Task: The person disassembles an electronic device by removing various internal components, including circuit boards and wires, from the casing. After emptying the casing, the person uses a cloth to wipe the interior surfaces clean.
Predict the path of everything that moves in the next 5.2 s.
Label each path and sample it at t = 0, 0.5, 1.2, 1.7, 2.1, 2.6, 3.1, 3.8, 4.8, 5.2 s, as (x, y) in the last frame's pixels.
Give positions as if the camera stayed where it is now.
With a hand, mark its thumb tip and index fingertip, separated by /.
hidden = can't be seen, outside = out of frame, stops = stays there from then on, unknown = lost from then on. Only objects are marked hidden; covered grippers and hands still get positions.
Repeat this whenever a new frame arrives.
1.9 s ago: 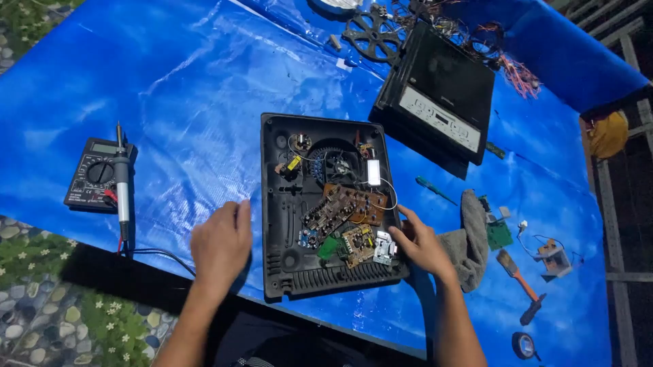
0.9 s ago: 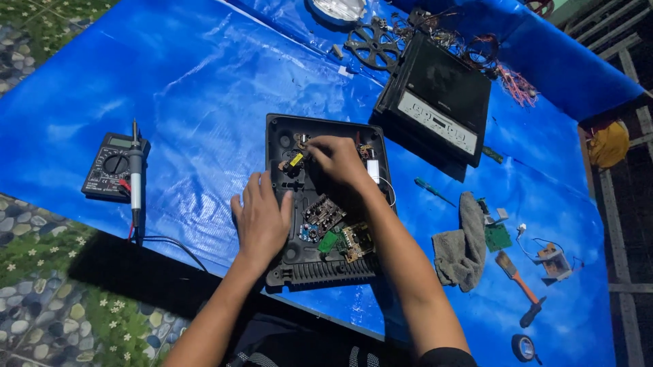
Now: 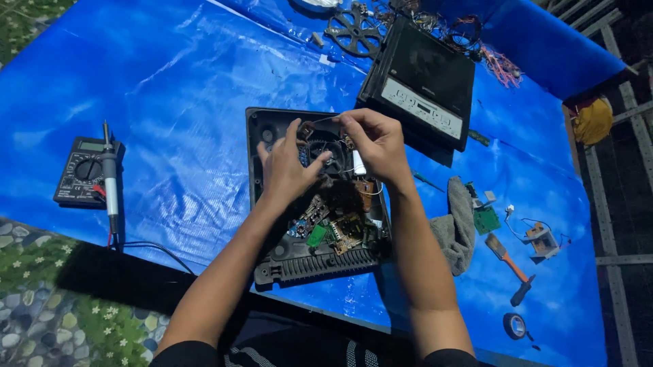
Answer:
black plastic casing: (318, 196) (318, 196) (318, 196) (318, 196) (318, 196) (318, 196) (318, 196) (319, 188) stops
thin gray wire: (324, 119) (387, 123) (471, 176) (469, 164) (477, 160) (477, 160) (477, 160) hidden (477, 162) hidden
small round brown circuit board: (305, 131) (315, 169) (267, 221) (274, 235) (291, 236) (389, 191) (444, 193) stops
left hand: (327, 157)/(298, 122) (309, 178)/(331, 148) (272, 224)/(284, 238) (279, 245)/(294, 251) (298, 242)/(307, 251) (317, 240)/(317, 231) (330, 251)/(326, 243) (284, 220)/(267, 192) (276, 215)/(256, 186) (274, 215)/(258, 185)
right hand: (343, 113)/(331, 118) (405, 127)/(393, 129) (483, 184)/(472, 187) (481, 167)/(480, 174) (384, 201)/(389, 173) (389, 199)/(385, 186) (449, 194)/(450, 187) (470, 179)/(475, 174) (467, 169)/(468, 172) (383, 165)/(384, 159)

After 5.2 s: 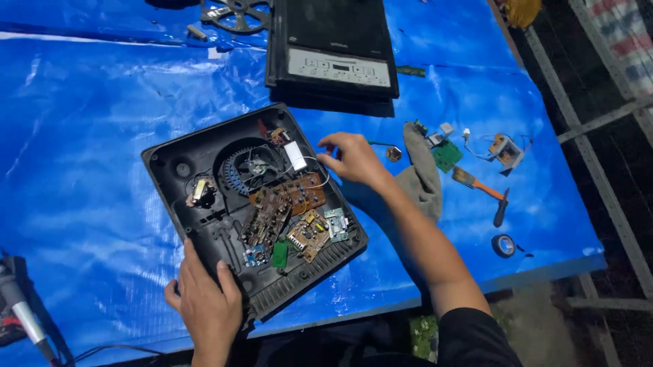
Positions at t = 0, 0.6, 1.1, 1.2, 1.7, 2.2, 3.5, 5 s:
black plastic casing: (255, 209) (256, 215) (257, 217) (257, 218) (257, 222) (254, 208) stops
black cooling fan: (256, 165) (256, 165) (254, 169) (252, 166) (264, 122) (285, 127) (351, 124) (381, 128)
white wire: (324, 171) hidden hidden hidden hidden hidden hidden (265, 193)
left hand: (220, 264)/(189, 240) (220, 267)/(189, 244) (219, 269)/(190, 244) (219, 270)/(190, 245) (216, 264)/(187, 243) (252, 181)/(223, 147) (331, 181)/(333, 213) (219, 171)/(243, 217)
right hand: (318, 155)/(318, 147) (284, 167)/(283, 160) (271, 155)/(272, 156) (268, 149)/(272, 147) (292, 119)/(300, 119) (319, 136)/(325, 130) (376, 132)/(381, 136) (394, 131)/(398, 134)

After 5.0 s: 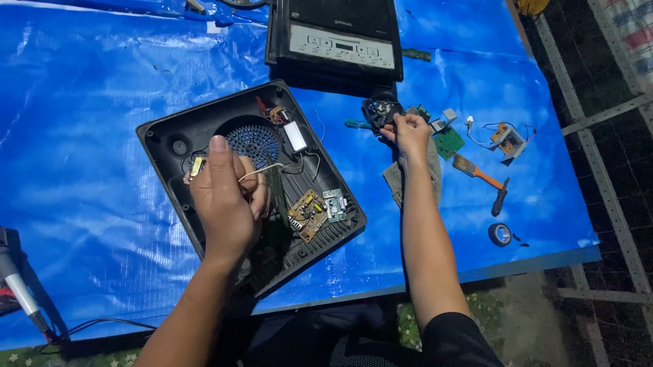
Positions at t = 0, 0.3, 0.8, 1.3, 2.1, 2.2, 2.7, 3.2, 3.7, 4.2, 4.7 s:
white wire: (261, 169) (258, 161) (279, 180) (291, 180) (303, 191) (301, 190) (324, 139) (315, 124) stops
small round circuit board with coil: (279, 115) (279, 115) (279, 115) (279, 115) (279, 115) (279, 115) (279, 115) (279, 115) (282, 120) (289, 129) (291, 132)
left hand: (213, 143)/(238, 191) (210, 131)/(236, 180) (190, 117)/(209, 170) (206, 129)/(229, 172) (273, 162)/(290, 190) (269, 161)/(286, 185) (191, 185)/(206, 174) (187, 214)/(162, 208) (189, 217)/(174, 208) stops
right hand: (396, 114)/(400, 118) (368, 129)/(386, 111) (284, 182)/(272, 167) (320, 173)/(325, 137) (290, 197)/(291, 174) (285, 197)/(288, 173) (324, 120)/(323, 116) (323, 108)/(327, 76) (288, 134)/(281, 113) (293, 139)/(293, 127) (296, 136)/(295, 129)

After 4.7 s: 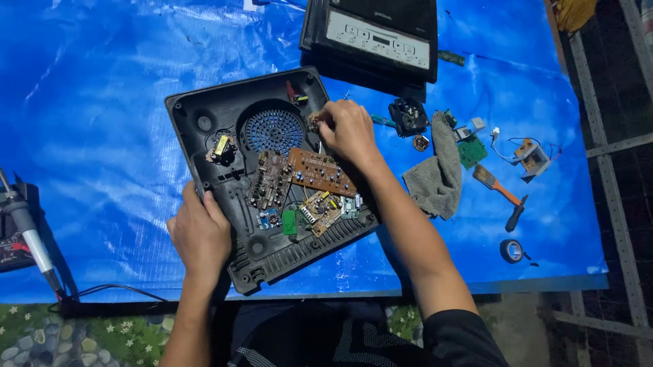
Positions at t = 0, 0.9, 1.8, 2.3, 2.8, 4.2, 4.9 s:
black plastic casing: (273, 178) (277, 185) (289, 199) (272, 204) (256, 208) (271, 192) (268, 190)
silver-white rectangular module with leads: hidden (355, 126) (375, 133) (339, 137) (355, 132) (401, 159) (398, 158)
small round circuit board with coil: (317, 121) (301, 130) stops
left hand: (209, 195)/(195, 185) (208, 197)/(195, 187) (214, 201)/(194, 183) (195, 197)/(177, 179) (181, 197)/(161, 179) (175, 196)/(165, 177) (175, 194)/(163, 174)
right hand: (322, 126)/(322, 119) (381, 101)/(384, 98) (382, 97)/(385, 95) (345, 111)/(348, 110) (364, 105)/(366, 99) (397, 137)/(396, 131) (410, 138)/(413, 107)

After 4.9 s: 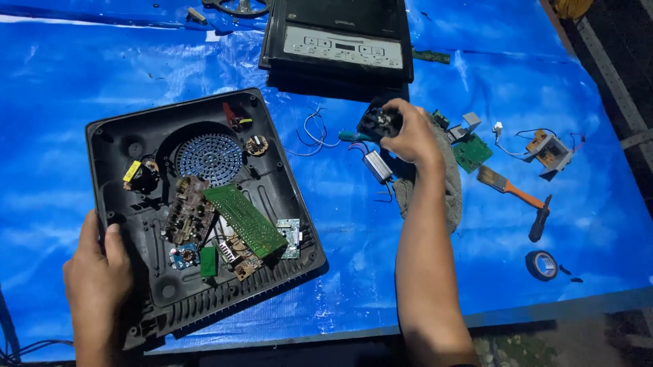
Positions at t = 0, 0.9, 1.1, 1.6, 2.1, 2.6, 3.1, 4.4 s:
small red circuit board: (233, 116) (233, 116) (233, 116) (233, 116) (228, 117) (237, 119) (217, 107) hidden
circuit board with yellow transformer: (141, 174) (141, 174) (141, 174) (141, 174) (141, 174) (141, 174) (141, 174) (295, 96)
left hand: (111, 230)/(104, 209) (107, 229)/(96, 210) (106, 229)/(95, 210) (105, 230)/(93, 210) (107, 230)/(97, 210) (104, 231)/(95, 212) (103, 234)/(92, 216) (112, 232)/(104, 214)
right hand: (387, 142)/(385, 107) (380, 134)/(372, 114) (331, 147)/(324, 121) (272, 143)/(257, 121) (238, 123)/(220, 110) (248, 133)/(233, 114) (215, 116)/(205, 90) (320, 83)/(296, 89)

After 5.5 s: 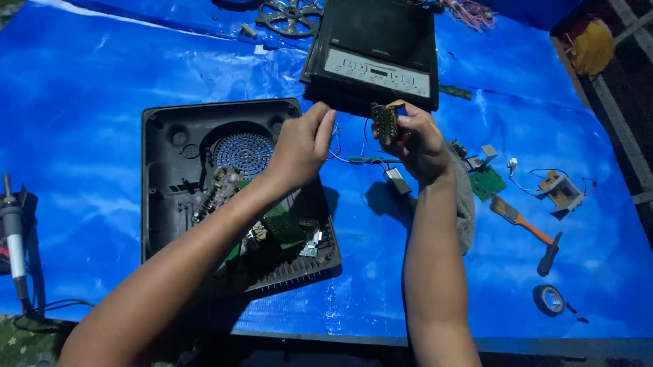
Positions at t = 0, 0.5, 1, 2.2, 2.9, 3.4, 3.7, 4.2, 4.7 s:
brown circuit board with green back: (276, 216) (276, 216) (276, 216) (276, 216) (276, 216) (276, 216) (264, 214) (265, 198) (335, 144)
small red circuit board: hidden hidden (408, 141) hidden (434, 161) (427, 162) (422, 162) (422, 162) hidden
circuit board with yellow transformer: (386, 122) (371, 128) (412, 137) (444, 149) (439, 147) (433, 148) stops
thin black wire: (365, 133) (355, 117) (340, 104) (319, 143) (319, 143) (319, 143) (319, 143) (319, 143) hidden
left hand: (333, 115)/(334, 127) (353, 129)/(354, 144) (328, 115)/(327, 116) (346, 221)/(333, 210) (152, 239)/(129, 229) (142, 248)/(145, 235) stops
right hand: (396, 117)/(380, 118) (378, 130)/(369, 127) (402, 150)/(407, 147) (435, 154)/(447, 144) (426, 162)/(445, 139) (384, 131)/(391, 112) (265, 223)/(268, 177) (265, 225)/(268, 183) (339, 147)/(326, 134)

